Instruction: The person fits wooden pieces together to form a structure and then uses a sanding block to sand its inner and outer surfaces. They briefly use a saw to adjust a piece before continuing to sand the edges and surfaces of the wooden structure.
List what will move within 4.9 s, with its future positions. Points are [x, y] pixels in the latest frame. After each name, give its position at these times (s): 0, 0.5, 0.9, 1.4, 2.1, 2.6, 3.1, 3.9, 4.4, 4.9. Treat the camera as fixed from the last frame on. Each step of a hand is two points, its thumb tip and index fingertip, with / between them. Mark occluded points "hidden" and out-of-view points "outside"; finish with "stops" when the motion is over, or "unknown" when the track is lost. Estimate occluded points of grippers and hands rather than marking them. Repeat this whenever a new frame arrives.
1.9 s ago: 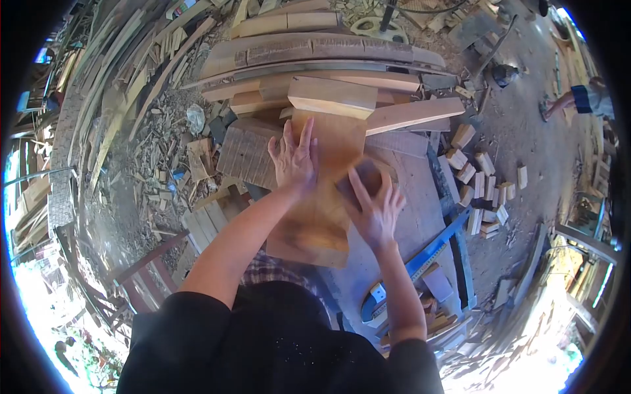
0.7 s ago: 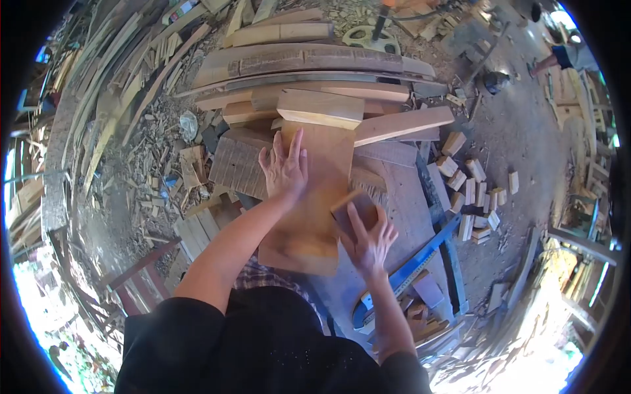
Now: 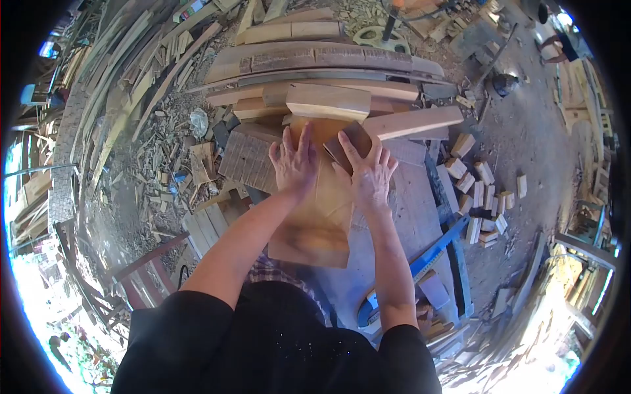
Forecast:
sanding block: [349, 145] [390, 218] [372, 160] [377, 147] [358, 181] [375, 159] [367, 182] [376, 166] [382, 278] [369, 308]
left hand: [312, 148]/[307, 123] [313, 147]/[307, 122] [318, 149]/[306, 123] [318, 152]/[308, 125] [319, 149]/[311, 123] [321, 152]/[314, 125] [319, 150]/[313, 124] [322, 153]/[319, 126] [337, 179]/[339, 147] [358, 192]/[362, 157]
right hand: [342, 171]/[345, 140] [372, 226]/[398, 201] [352, 162]/[382, 141] [357, 154]/[385, 133] [346, 181]/[376, 158] [354, 169]/[386, 150] [349, 188]/[379, 166] [357, 172]/[389, 153] [372, 274]/[401, 264] [358, 302]/[386, 297]

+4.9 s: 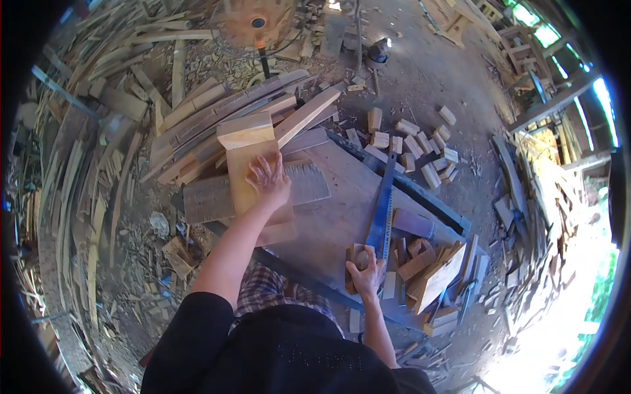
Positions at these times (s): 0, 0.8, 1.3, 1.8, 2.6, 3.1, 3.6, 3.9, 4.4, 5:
small wooden stool: [258, 179] [262, 182] [365, 201] [355, 213] [348, 203] [348, 191] [351, 176] stops
sanding block: [360, 264] [344, 216] [406, 253] [406, 256] [365, 145] [356, 198] [365, 212] [363, 134] [358, 132] [358, 125]
left hand: [288, 181]/[276, 156] [287, 245]/[275, 226] [355, 268]/[345, 247] [338, 267]/[331, 249] [341, 262]/[332, 249] [333, 251]/[334, 241] [338, 235]/[338, 229] [335, 233]/[336, 227] stops
right hand: [348, 265]/[366, 246] [329, 226]/[348, 203] [420, 259]/[402, 245] [413, 259]/[411, 243] [351, 156]/[370, 133] [347, 204]/[363, 176] [351, 213]/[368, 186] [351, 150]/[365, 125] [348, 151]/[362, 125] [349, 144]/[364, 118]

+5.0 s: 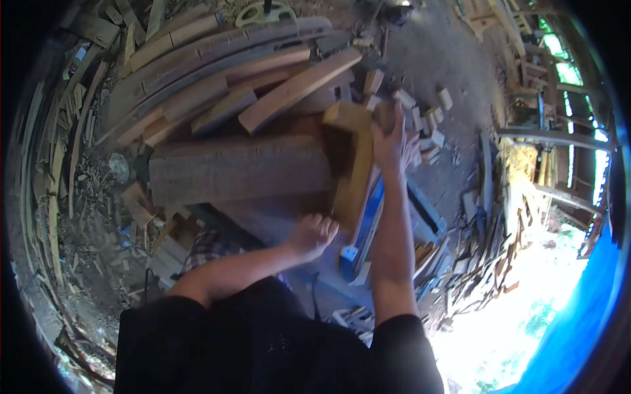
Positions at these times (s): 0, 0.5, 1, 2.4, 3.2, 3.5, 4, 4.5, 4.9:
small wooden stool: [355, 173] [356, 174] [361, 166] [355, 174] [352, 192] [353, 195] [350, 198] [356, 188] [356, 187]
sanding block: [388, 122] [384, 174] [368, 210] [387, 133] [369, 211] [396, 134] [380, 165] [360, 218] [361, 222]
left hand: [327, 236]/[329, 229] [330, 234]/[332, 228] [331, 235]/[337, 226] [329, 235]/[331, 230] [319, 252]/[323, 247] [315, 258]/[317, 254] [317, 258]/[321, 253] [320, 256]/[326, 248] [325, 253]/[328, 247]
right hand: [371, 139]/[399, 117] [366, 175]/[396, 154] [354, 209]/[382, 186] [369, 149]/[395, 125] [354, 208]/[384, 185] [378, 147]/[407, 129] [364, 170]/[393, 148] [347, 215]/[374, 193] [346, 226]/[374, 204]

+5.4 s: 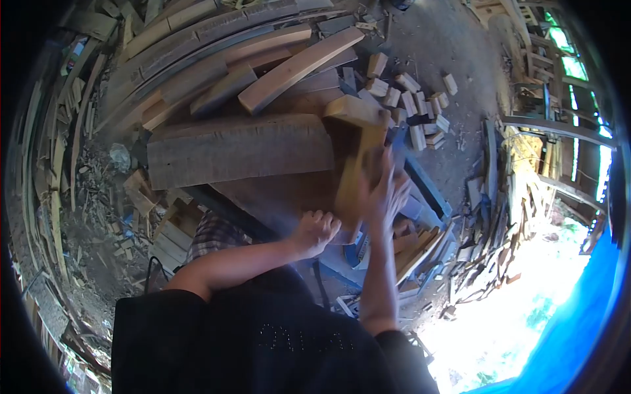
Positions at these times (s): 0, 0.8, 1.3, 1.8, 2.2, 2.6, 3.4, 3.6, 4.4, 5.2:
sanding block: [378, 167] [365, 201] [364, 219] [364, 221] [383, 170] [389, 146] [373, 207] [377, 184] [379, 169] [379, 178]
right hand: [362, 174]/[390, 149] [353, 204]/[379, 179] [350, 219]/[377, 197] [349, 218]/[373, 194] [366, 178]/[395, 154] [372, 158]/[401, 135] [355, 211]/[380, 188] [359, 187]/[384, 162] [363, 182]/[386, 155] [364, 189]/[382, 160]

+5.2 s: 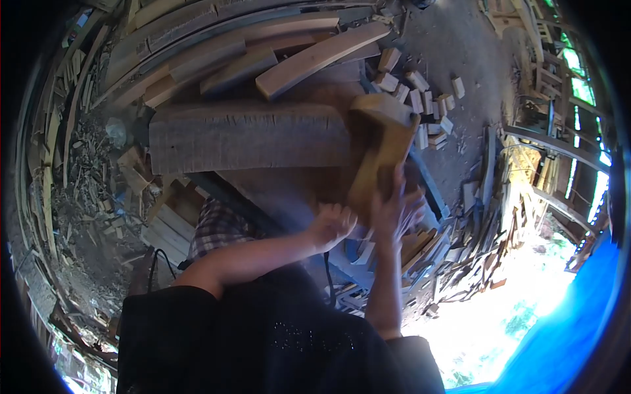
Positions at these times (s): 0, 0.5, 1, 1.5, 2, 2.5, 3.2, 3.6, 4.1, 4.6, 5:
small wooden stool: [381, 160] [384, 168] [382, 184] [382, 185] [349, 168] [352, 168] [351, 163] [352, 162] [351, 163] stops
sanding block: [394, 182] [390, 209] [403, 232] [389, 267] [381, 231] [365, 221] [381, 198] [379, 197] [389, 176] [405, 142] [411, 133]
left hand: [340, 226]/[345, 219] [341, 228]/[347, 222] [370, 246]/[371, 216] [367, 211]/[372, 185] [313, 184]/[308, 159] [351, 171]/[345, 136] [358, 165]/[365, 138] [358, 165]/[367, 140] [357, 165]/[366, 140] [359, 168]/[367, 142] [361, 167]/[369, 142]
right hand: [378, 191]/[400, 164] [373, 212]/[393, 188] [394, 233]/[415, 224] [382, 270]/[398, 257] [366, 236]/[393, 219] [344, 226]/[376, 210] [360, 196]/[390, 182] [358, 203]/[388, 185] [367, 185]/[396, 167] [384, 153]/[409, 138] [389, 142]/[416, 130]

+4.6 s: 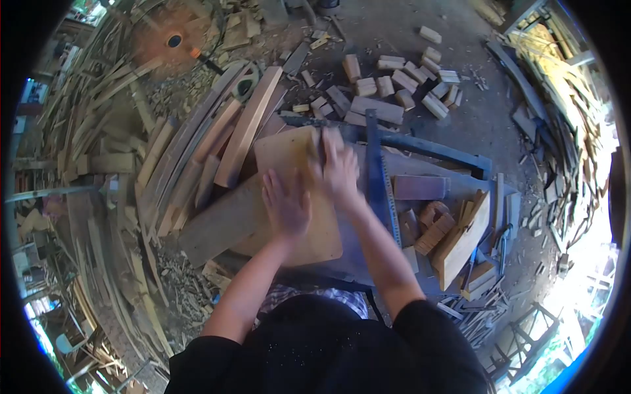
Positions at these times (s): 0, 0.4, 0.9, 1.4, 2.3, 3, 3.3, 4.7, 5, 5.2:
small wooden stool: [299, 195] [298, 195] [299, 194] [300, 194] [302, 196] [299, 193] [303, 198] [306, 204] stops
sanding block: [326, 145] [324, 133] [335, 154] [339, 192] [334, 174] [339, 214] [326, 123] [356, 244] [380, 282] [390, 276]
left hand: [307, 195]/[295, 171] [308, 193]/[295, 170] [307, 193]/[294, 170] [307, 193]/[295, 169] [307, 193]/[295, 171] [306, 193]/[295, 171] [308, 193]/[296, 170] [306, 192]/[296, 170] [332, 212]/[335, 187] [340, 231]/[337, 201]
right hand: [313, 169]/[327, 138] [310, 158]/[328, 127] [318, 170]/[335, 140] [320, 208]/[336, 176] [317, 194]/[330, 163] [326, 228]/[340, 194] [318, 148]/[335, 120] [351, 258]/[355, 225] [379, 297]/[381, 266] [386, 289]/[391, 259]

